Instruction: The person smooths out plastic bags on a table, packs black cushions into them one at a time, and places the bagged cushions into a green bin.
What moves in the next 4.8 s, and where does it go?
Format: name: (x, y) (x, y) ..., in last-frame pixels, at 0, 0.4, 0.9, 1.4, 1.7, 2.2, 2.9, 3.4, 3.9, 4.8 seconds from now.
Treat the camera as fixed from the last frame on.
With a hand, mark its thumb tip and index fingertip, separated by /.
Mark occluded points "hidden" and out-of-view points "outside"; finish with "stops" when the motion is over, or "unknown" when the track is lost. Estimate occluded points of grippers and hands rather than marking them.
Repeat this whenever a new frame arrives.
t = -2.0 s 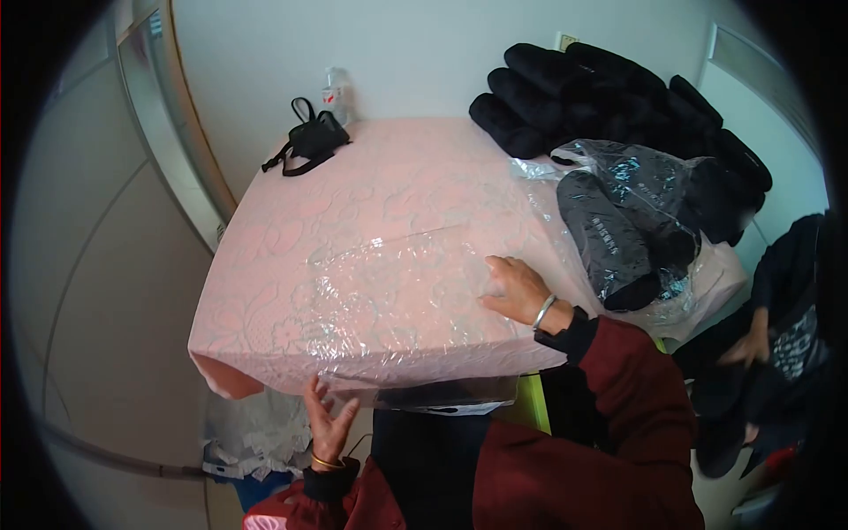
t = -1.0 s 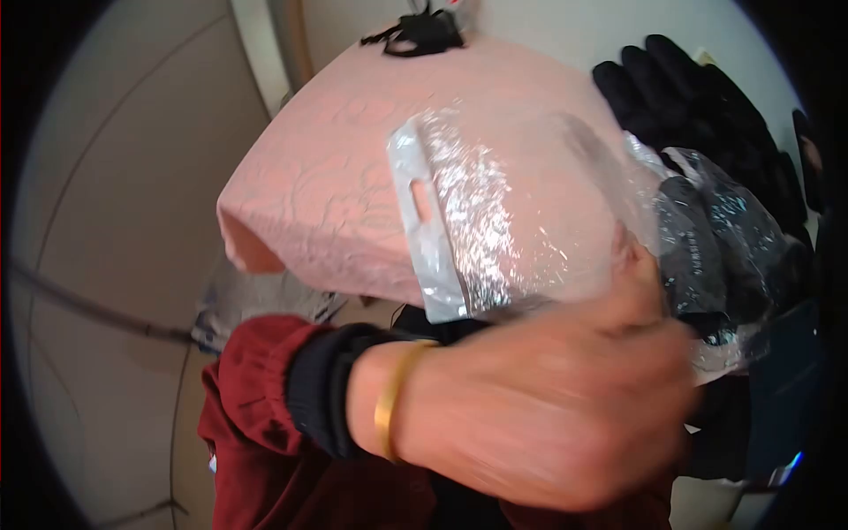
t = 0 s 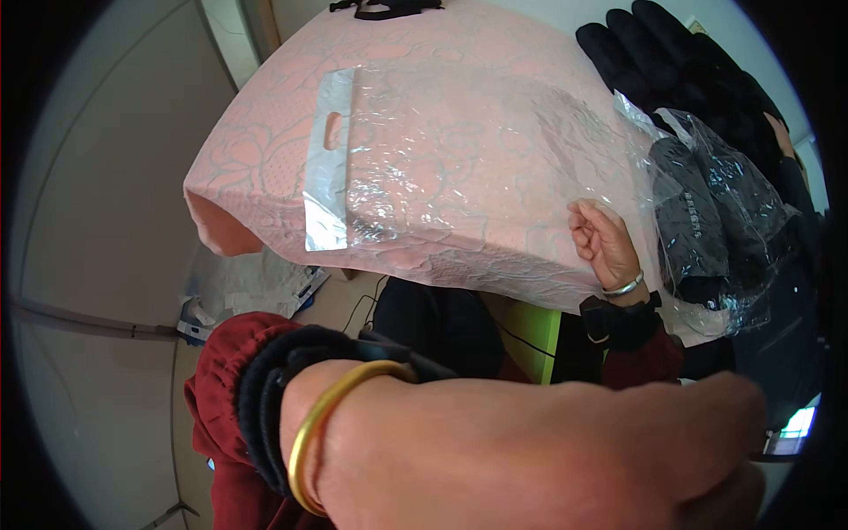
clear plastic bag with white handle strip: (464, 172) (455, 172) (466, 177) (488, 178) (496, 170) (477, 168) (531, 184) (526, 181) (520, 178) (505, 181)
left hand: (582, 428)/(601, 399) (627, 428)/(643, 406) (694, 413)/(705, 397) (432, 355)/(447, 342) (345, 364)/(341, 361) (351, 275)/(360, 276) (350, 241)/(356, 250) (294, 187)/(300, 196) (408, 223)/(421, 165) (344, 203)/(317, 145)
right hand: (585, 201)/(571, 207) (585, 206)/(572, 209) (585, 205)/(571, 207) (590, 203)/(574, 208) (600, 197)/(574, 209) (599, 200)/(576, 212) (401, 279)/(409, 205) (556, 275)/(584, 225) (538, 262)/(567, 202) (556, 284)/(586, 222)

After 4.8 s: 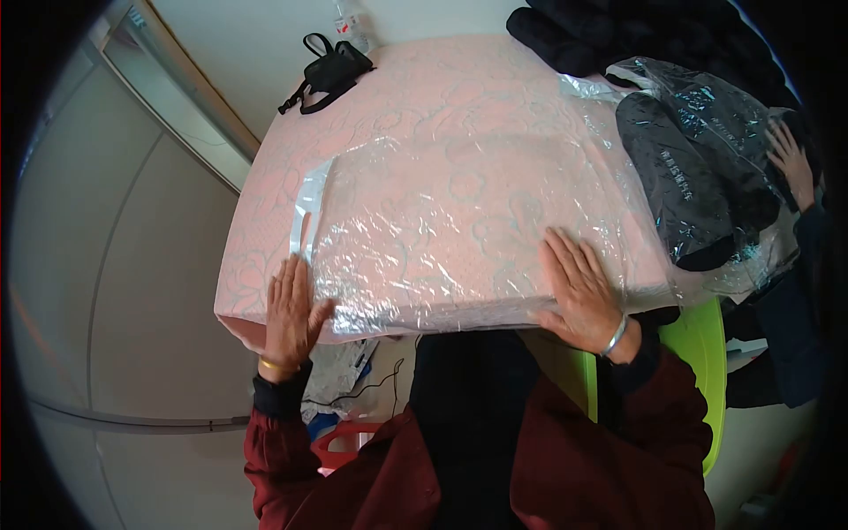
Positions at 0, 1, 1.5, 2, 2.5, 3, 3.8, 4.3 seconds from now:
clear plastic bag with white handle strip: (457, 238) (449, 247) (467, 259) (455, 240) (450, 242) (453, 242) (467, 214) (448, 235)
left hand: (333, 303)/(299, 261) (350, 282)/(321, 241) (352, 279)/(320, 233) (424, 284)/(402, 219) (407, 238)/(382, 174) (389, 226)/(366, 178) (420, 379)/(431, 340) (447, 338)/(440, 273)
right hand: (540, 315)/(551, 244) (559, 286)/(568, 218) (548, 259)/(559, 195) (508, 255)/(509, 195) (498, 208)/(497, 160) (516, 181)/(524, 141) (595, 151)/(597, 155) (583, 236)/(585, 213)

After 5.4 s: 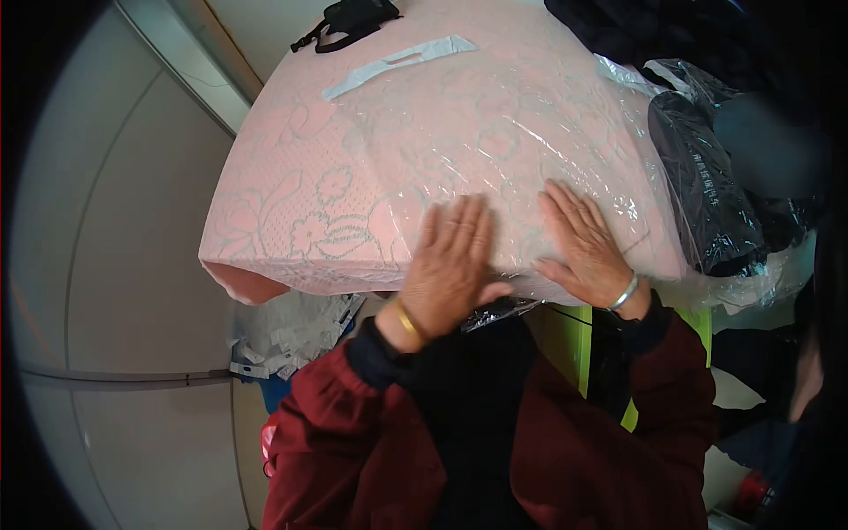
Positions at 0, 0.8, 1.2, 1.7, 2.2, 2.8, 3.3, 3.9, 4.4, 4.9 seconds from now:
clear plastic bag with white handle strip: (484, 166) (488, 208) (487, 209) (498, 199) (511, 208) (492, 195) (500, 166) (523, 149) (523, 167) (539, 191)
left hand: (512, 288)/(490, 210) (401, 319)/(379, 285) (375, 298)/(360, 267) (398, 311)/(382, 272) (380, 303)/(360, 274) (447, 271)/(435, 216) (456, 230)/(434, 176) (443, 240)/(420, 189) (488, 301)/(483, 238) (459, 277)/(474, 225)
right hand: (546, 257)/(548, 192) (568, 319)/(570, 273) (553, 319)/(547, 263) (560, 295)/(557, 261) (599, 261)/(593, 248) (501, 368)/(498, 322) (520, 263)/(553, 196) (522, 269)/(545, 204) (518, 293)/(526, 236) (542, 362)/(548, 344)

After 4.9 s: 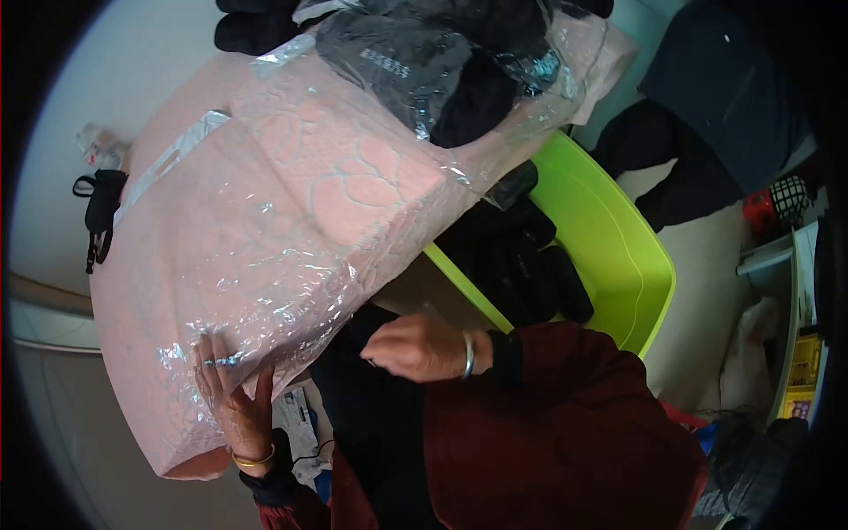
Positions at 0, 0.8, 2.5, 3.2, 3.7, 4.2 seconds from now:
clear plastic bag with white handle strip: (232, 265) (241, 217) (200, 299) (200, 299) (200, 299) (219, 270)
black cushion with white lettering: hidden hidden (488, 294) (283, 376) (280, 344) (209, 371)
left hand: (263, 365)/(218, 337) (285, 334)/(231, 289) (340, 467)/(293, 384) (299, 472)/(286, 393) (324, 450)/(235, 396) (283, 469)/(252, 426)
right hand: (383, 366)/(367, 354) (463, 250)/(467, 244) (708, 238)/(699, 229) (398, 441)/(364, 433) (345, 387)/(304, 329) (292, 367)/(273, 357)

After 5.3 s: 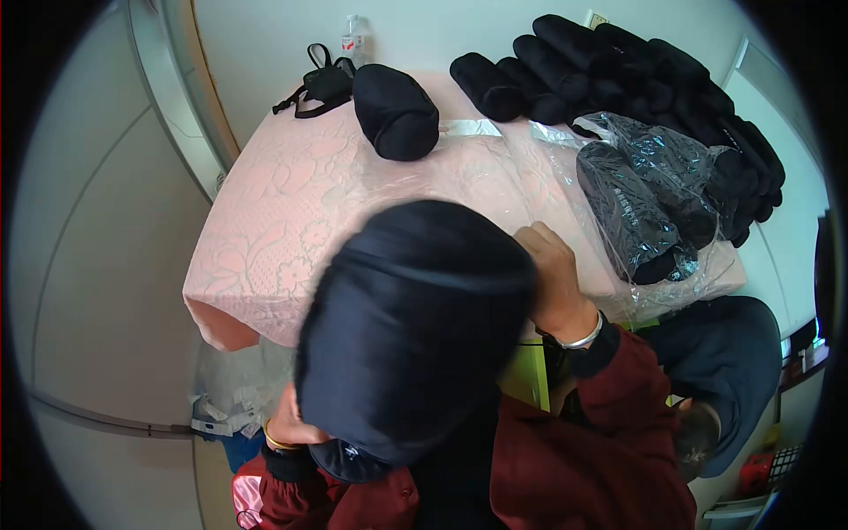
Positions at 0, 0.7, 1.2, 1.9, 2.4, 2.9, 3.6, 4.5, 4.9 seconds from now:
clear plastic bag with white handle strip: (457, 185) (463, 238) (475, 279) (477, 276) (489, 289) (429, 256) (445, 265) (413, 261) (457, 250)
black cushion with white lettering: (411, 338) (398, 369) (464, 292) (480, 273) (494, 271) (432, 240) (452, 237) (440, 238) (457, 234)
left hand: (322, 437)/(333, 371) (332, 433)/(328, 358) (402, 364)/(403, 300) (445, 382)/(421, 306) (427, 350)/(405, 282) (317, 291)/(307, 239) (348, 252)/(353, 203) (566, 333)/(591, 238) (429, 297)/(437, 190)
right hand: (503, 255)/(504, 252) (518, 303)/(522, 298) (495, 410)/(507, 407) (497, 379)/(479, 337) (482, 409)/(469, 407) (461, 453)/(419, 402) (517, 256)/(530, 199) (495, 268)/(487, 194) (536, 281)/(529, 197)

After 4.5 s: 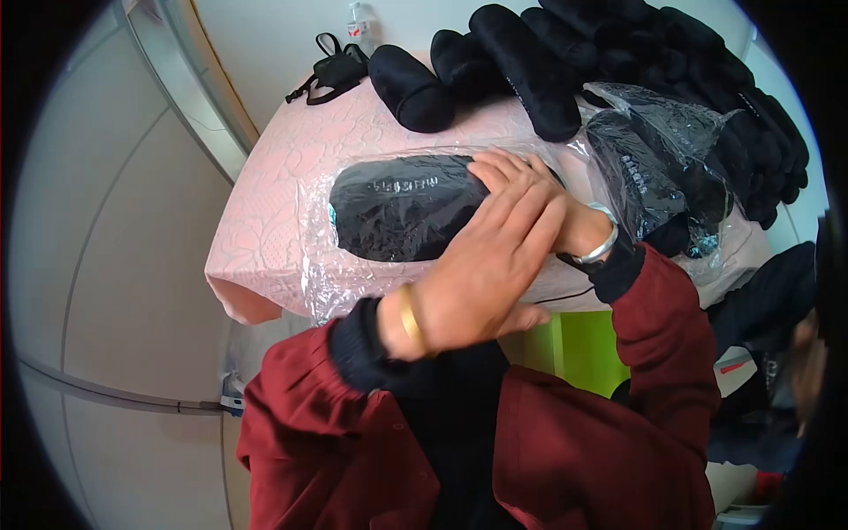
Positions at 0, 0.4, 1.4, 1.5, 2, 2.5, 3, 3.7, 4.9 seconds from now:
clear plastic bag with white handle strip: (411, 232) (451, 226) (460, 230) (460, 237) (460, 235) (434, 224) (573, 338) (609, 381) (656, 313)
black cushion with white lettering: (431, 208) (445, 219) (458, 220) (457, 221) (440, 226) (400, 209) (547, 326) (599, 378) (633, 318)
left hand: (547, 301)/(565, 198) (423, 266)/(427, 163) (375, 256)/(377, 172) (367, 254)/(370, 165) (399, 260)/(418, 157) (379, 265)/(386, 184) (515, 348)/(546, 283) (498, 274)/(529, 223) (507, 283)/(533, 224)
right hand: (490, 237)/(474, 163) (533, 250)/(521, 164) (549, 243)/(544, 158) (552, 235)/(549, 143) (504, 250)/(500, 166) (523, 281)/(549, 232) (569, 367)/(558, 341) (614, 382)/(612, 381) (740, 226)/(764, 219)

